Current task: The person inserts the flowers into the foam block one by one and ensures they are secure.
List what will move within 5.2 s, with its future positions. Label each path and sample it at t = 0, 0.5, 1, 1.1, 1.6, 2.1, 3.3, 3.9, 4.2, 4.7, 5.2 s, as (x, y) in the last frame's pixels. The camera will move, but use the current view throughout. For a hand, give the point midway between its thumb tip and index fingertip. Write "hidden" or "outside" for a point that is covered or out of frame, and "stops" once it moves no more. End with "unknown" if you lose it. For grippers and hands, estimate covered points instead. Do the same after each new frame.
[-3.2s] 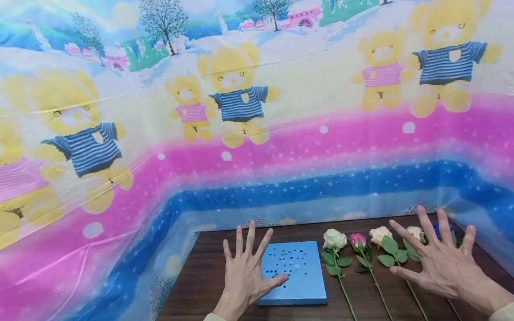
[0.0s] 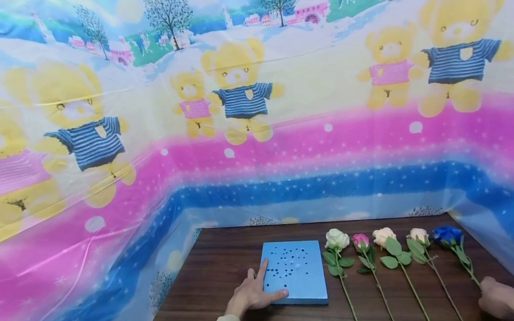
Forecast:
blue rose: hidden hidden hidden (442, 207) (430, 193) (405, 189) (355, 179) (335, 176) (324, 175) (307, 176) (295, 178)

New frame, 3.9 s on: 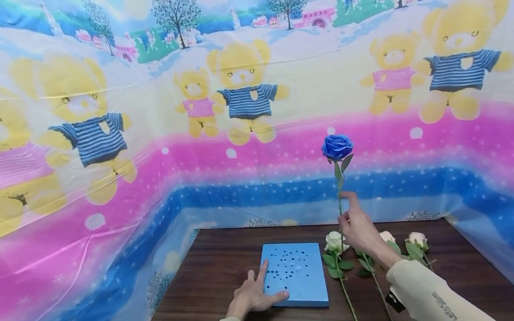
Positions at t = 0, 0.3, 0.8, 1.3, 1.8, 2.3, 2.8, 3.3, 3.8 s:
blue rose: (339, 178) (328, 177) (312, 178) (301, 180) (293, 181) (283, 188) (279, 192) (277, 198) (276, 201)
right hand: (329, 202) (319, 200) (303, 202) (292, 203) (284, 203) (273, 208) (269, 212) (267, 216) (266, 218)

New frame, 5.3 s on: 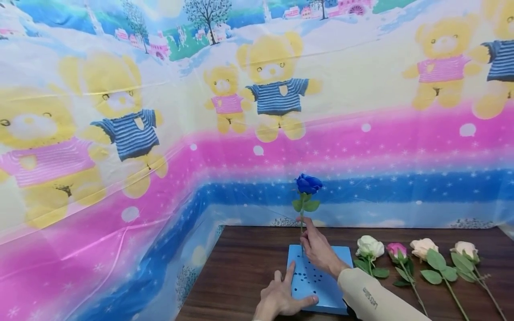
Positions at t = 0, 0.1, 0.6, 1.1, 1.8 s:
right hand: (292, 224) (292, 223) (298, 224) (314, 221) (364, 216)

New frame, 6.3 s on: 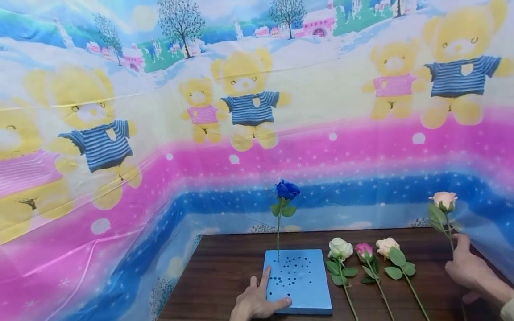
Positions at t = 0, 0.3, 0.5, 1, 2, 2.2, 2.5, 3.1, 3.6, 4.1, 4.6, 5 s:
peach rose with dark stem: hidden (448, 217) (447, 213) (449, 201) (422, 201) (412, 200) (396, 200) (372, 201) (351, 203) (331, 203) (319, 207) (315, 209)

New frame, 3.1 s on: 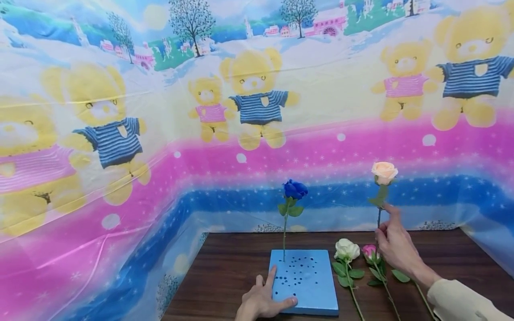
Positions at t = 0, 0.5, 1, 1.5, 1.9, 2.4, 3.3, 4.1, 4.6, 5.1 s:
peach rose with dark stem: (381, 202) (359, 204) (339, 204) (327, 207) (322, 210) (317, 210) (311, 212) (309, 212) (307, 215) (312, 217)
right hand: (368, 212) (347, 213) (329, 213) (315, 217) (310, 219) (304, 220) (297, 222) (295, 222) (294, 227) (297, 228)

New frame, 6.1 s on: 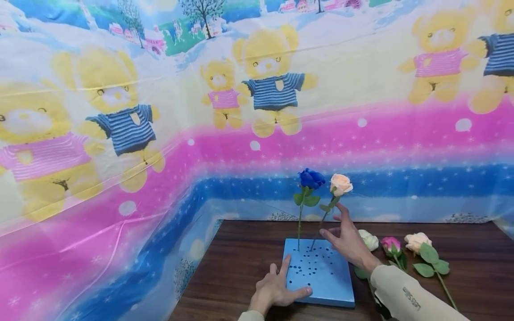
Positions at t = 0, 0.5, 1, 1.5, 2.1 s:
right hand: (321, 213) (332, 209) (352, 209) (374, 212) (398, 214)

